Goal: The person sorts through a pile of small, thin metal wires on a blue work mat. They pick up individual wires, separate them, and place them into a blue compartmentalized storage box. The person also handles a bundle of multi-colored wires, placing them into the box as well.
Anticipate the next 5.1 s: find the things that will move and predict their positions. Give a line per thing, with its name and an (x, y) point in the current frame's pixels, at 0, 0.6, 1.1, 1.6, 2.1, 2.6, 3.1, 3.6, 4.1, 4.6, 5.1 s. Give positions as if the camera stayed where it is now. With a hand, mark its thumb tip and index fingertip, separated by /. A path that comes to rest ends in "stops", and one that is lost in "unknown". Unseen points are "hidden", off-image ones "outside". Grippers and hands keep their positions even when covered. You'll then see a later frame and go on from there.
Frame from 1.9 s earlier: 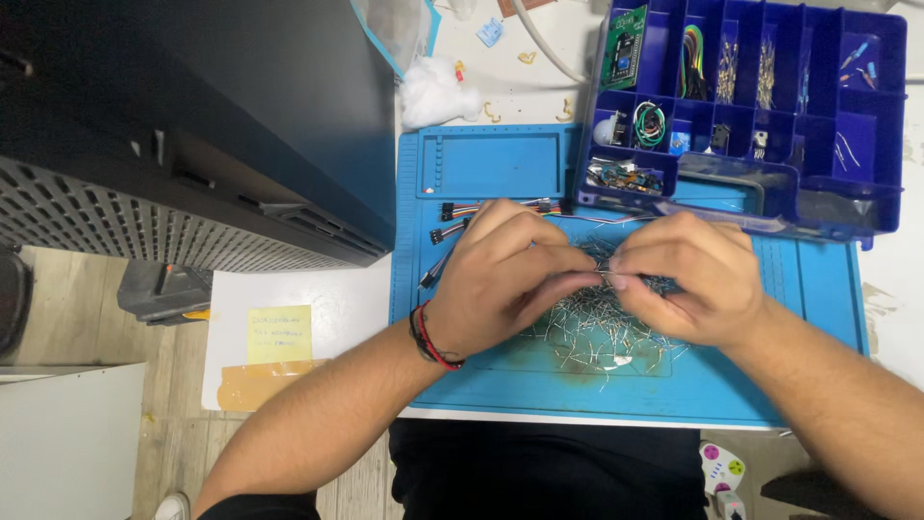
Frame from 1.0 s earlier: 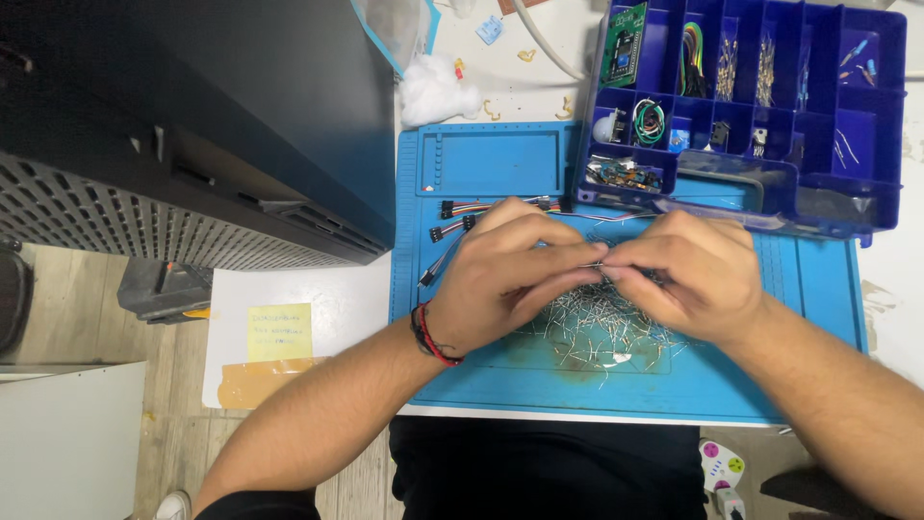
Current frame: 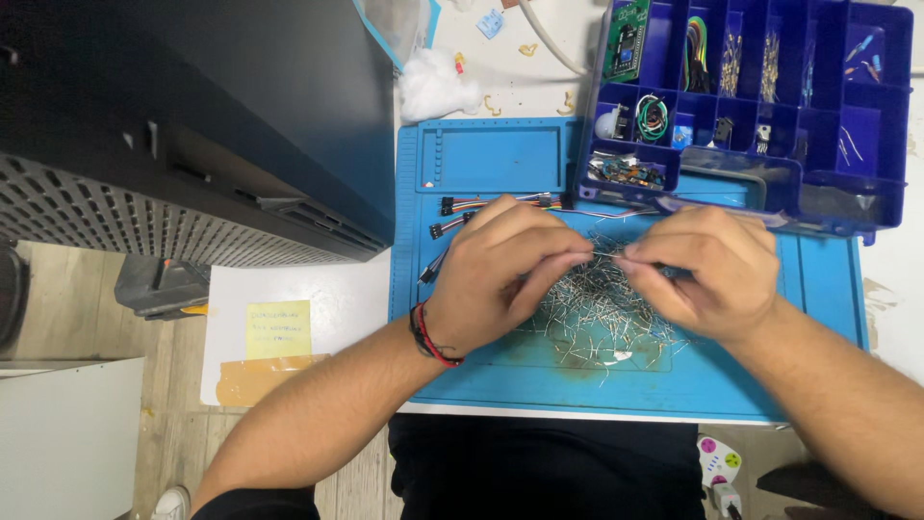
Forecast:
small resistor with thin wire leads: (606, 256) (610, 261) (811, 57) hidden hidden hidden hidden hidden hidden hidden hidden
left hand: (577, 256)/(587, 254) (582, 263)/(593, 257) (589, 254)/(590, 228) (591, 248)/(597, 234) (585, 247)/(593, 227) (580, 244)/(591, 225) (562, 238)/(568, 219) (564, 218)/(559, 223) (601, 280)/(597, 244) (595, 260)/(604, 247) (602, 270)/(595, 258)
right hand: (619, 256)/(635, 251) (610, 263)/(632, 261) (828, 78)/(837, 90) (755, 117)/(755, 102) outside outside (633, 261)/(657, 268) (616, 245)/(619, 217) (608, 240)/(616, 235) (608, 245)/(613, 246) (608, 250)/(613, 254)

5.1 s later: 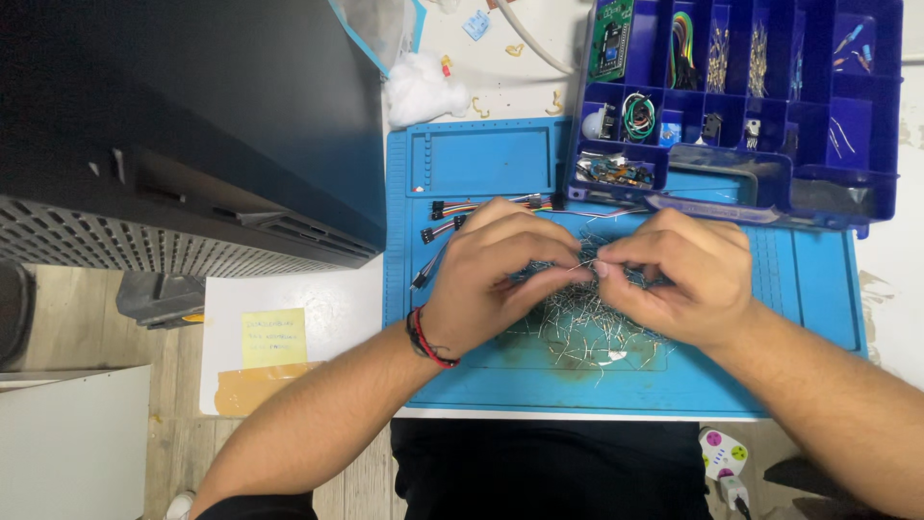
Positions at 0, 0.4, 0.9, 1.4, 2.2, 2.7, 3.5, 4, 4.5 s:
left hand: (589, 275)/(581, 263) (583, 270)/(584, 273) (583, 274)/(581, 276) (584, 272)/(590, 274) (581, 267)/(594, 265) (582, 267)/(592, 261) (569, 260)/(578, 259) (579, 268)/(583, 255) (572, 267)/(583, 262)

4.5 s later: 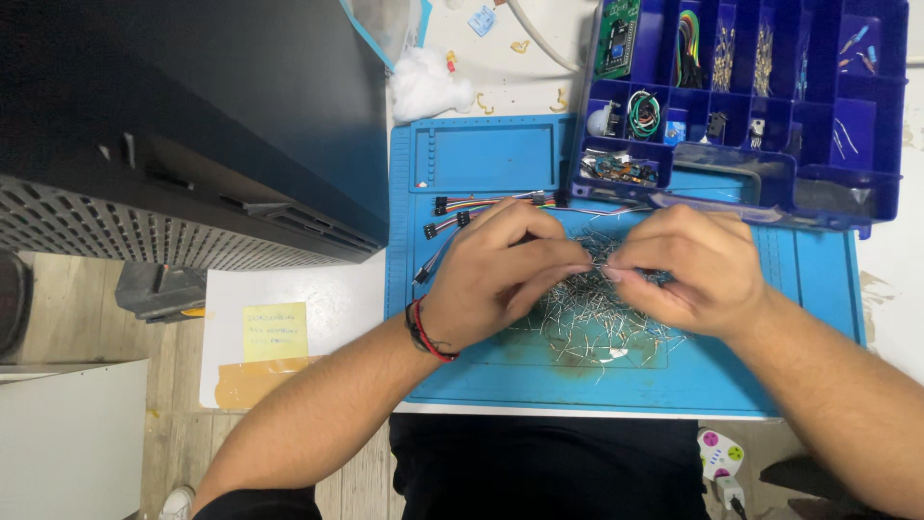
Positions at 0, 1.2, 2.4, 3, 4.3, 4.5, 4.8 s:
small resistor with thin wire leads: hidden hidden (587, 258) (592, 263) (615, 278) (634, 267) (637, 245)
left hand: (577, 262)/(589, 257) (598, 323)/(607, 247) (576, 262)/(575, 263) (591, 272)/(597, 260) (616, 276)/(614, 273) (636, 262)/(636, 259) (629, 250)/(636, 244)
right hand: (605, 259)/(610, 264) (731, 148)/(726, 122) (600, 264)/(597, 257) (604, 269)/(596, 254) (611, 278)/(616, 275) (630, 266)/(632, 260) (652, 238)/(647, 240)

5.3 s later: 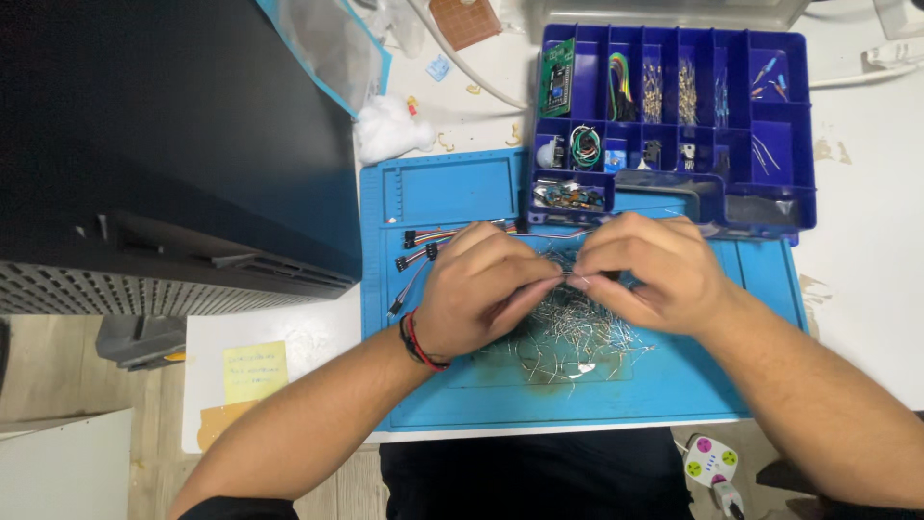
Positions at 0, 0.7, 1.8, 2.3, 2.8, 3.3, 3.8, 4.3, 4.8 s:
left hand: (555, 280)/(556, 275) (547, 277)/(545, 274) (534, 266)/(549, 264) (541, 267)/(550, 264) (554, 281)/(550, 270) (551, 274)/(546, 272) (541, 274)/(552, 266) stops
right hand: (575, 275)/(576, 273) (575, 278)/(574, 270) (582, 275)/(579, 268) (575, 272)/(573, 266) (566, 270)/(569, 265) (565, 277)/(580, 252) (572, 271)/(571, 264) (568, 271)/(570, 264) (575, 261)/(583, 257)

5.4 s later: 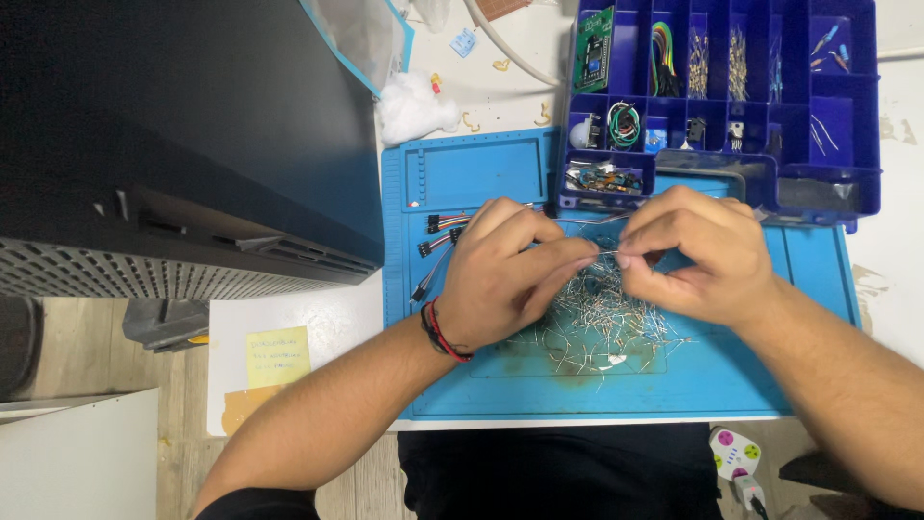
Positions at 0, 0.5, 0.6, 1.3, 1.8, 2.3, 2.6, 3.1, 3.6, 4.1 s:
right hand: (616, 245)/(629, 252) (606, 254)/(620, 249) (608, 255)/(621, 251) (610, 254)/(609, 249) (611, 239)/(611, 236) (612, 245)/(617, 244) (613, 245)/(620, 249) stops

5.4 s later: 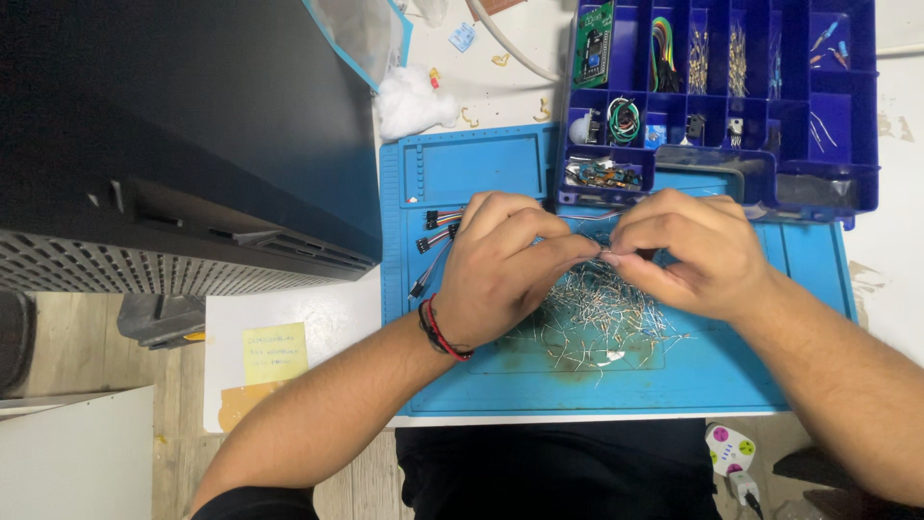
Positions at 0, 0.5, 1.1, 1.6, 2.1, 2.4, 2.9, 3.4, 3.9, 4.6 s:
small resistor with thin wire leads: (603, 250) (606, 246) (744, 69) hidden hidden hidden hidden hidden hidden hidden
left hand: (579, 250)/(591, 247) (580, 245)/(592, 238) (581, 244)/(580, 229) (602, 273)/(593, 260) (588, 297)/(588, 278) (599, 271)/(594, 263) (589, 246)/(595, 244) (603, 262)/(598, 249) stops
right hand: (611, 256)/(616, 248) (610, 253)/(628, 247) (759, 87)/(764, 103) (726, 62)/(739, 40) (688, 137)/(680, 140) (639, 234)/(645, 234) (604, 261)/(614, 237) (613, 252)/(615, 236) (614, 249)/(614, 244) (611, 247)/(621, 244)

